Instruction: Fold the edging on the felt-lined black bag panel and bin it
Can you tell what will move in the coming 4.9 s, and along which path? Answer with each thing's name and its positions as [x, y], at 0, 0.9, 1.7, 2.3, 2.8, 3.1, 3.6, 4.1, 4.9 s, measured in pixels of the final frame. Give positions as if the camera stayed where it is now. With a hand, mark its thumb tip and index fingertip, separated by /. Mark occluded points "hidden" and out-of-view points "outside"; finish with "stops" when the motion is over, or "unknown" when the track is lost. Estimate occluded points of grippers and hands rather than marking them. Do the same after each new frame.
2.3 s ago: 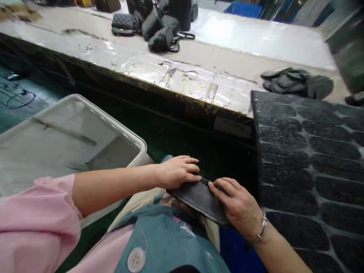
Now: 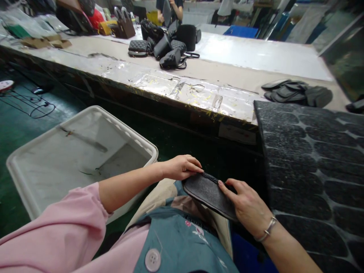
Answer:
felt-lined black bag panel: [210, 195] [213, 195] [208, 194] [214, 195] [216, 197] [211, 193] [211, 193] [217, 192] [218, 192]
left hand: [196, 172]/[204, 174] [191, 176]/[206, 178] [192, 178]/[209, 179] [192, 178]/[210, 178] [194, 179]/[208, 178] [190, 167]/[201, 161] [190, 174]/[200, 175] [202, 200]/[197, 197] [207, 205]/[205, 198]
right hand: [235, 195]/[219, 183] [244, 199]/[232, 191] [231, 192]/[217, 181] [241, 196]/[225, 188] [245, 202]/[233, 194] [238, 195]/[222, 180] [231, 196]/[221, 184] [219, 210]/[222, 216] [217, 213]/[222, 209]

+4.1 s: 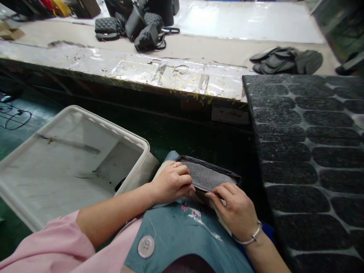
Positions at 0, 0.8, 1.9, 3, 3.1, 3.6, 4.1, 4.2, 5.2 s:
left hand: [193, 186]/[188, 184] [198, 190]/[196, 184] [197, 183]/[201, 182] [196, 188]/[202, 187] [196, 188]/[202, 187] [199, 195]/[214, 188] stops
right hand: [210, 193]/[214, 198] [208, 196]/[214, 191] [207, 188]/[215, 191] [221, 192]/[225, 200] [221, 191]/[225, 199] [220, 192]/[225, 199] [230, 199]/[232, 200] [230, 197]/[232, 200] [223, 190]/[237, 186]

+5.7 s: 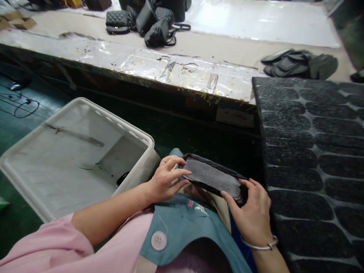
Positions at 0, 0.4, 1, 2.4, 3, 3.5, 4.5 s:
left hand: [188, 180]/[193, 173] [188, 178]/[184, 176] [188, 175]/[184, 174] [183, 174]/[181, 174] [183, 172]/[183, 174] [185, 172]/[182, 174] [200, 195]/[217, 192]
right hand: [226, 190]/[241, 181] [201, 183]/[204, 180] [198, 180]/[203, 182] [199, 179]/[204, 172] [200, 178]/[203, 168] [207, 183]/[210, 159] [234, 202]/[239, 197]

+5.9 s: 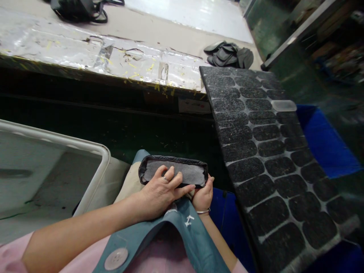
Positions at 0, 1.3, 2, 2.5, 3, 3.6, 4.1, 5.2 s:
left hand: [179, 197]/[195, 186] [176, 194]/[193, 186] [178, 201]/[192, 186] [179, 199]/[193, 187] [177, 198]/[193, 187] [176, 195]/[192, 186] [188, 200]/[198, 189] [192, 199]/[203, 188]
right hand: [212, 180]/[204, 172] [218, 182]/[208, 169] [201, 177]/[203, 171] [206, 182]/[202, 171] [209, 180]/[201, 171] [220, 165]/[206, 161] [199, 185]/[204, 164] [205, 156]/[191, 160]

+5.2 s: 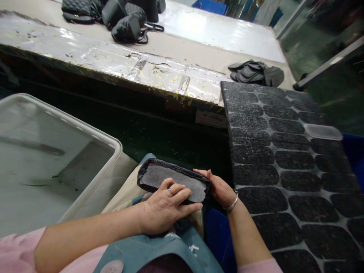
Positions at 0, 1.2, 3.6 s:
left hand: [186, 216]/[201, 206] [185, 216]/[202, 206] [196, 210]/[198, 204]
right hand: [210, 170]/[194, 171] [213, 182]/[202, 174] [210, 174]/[202, 170]

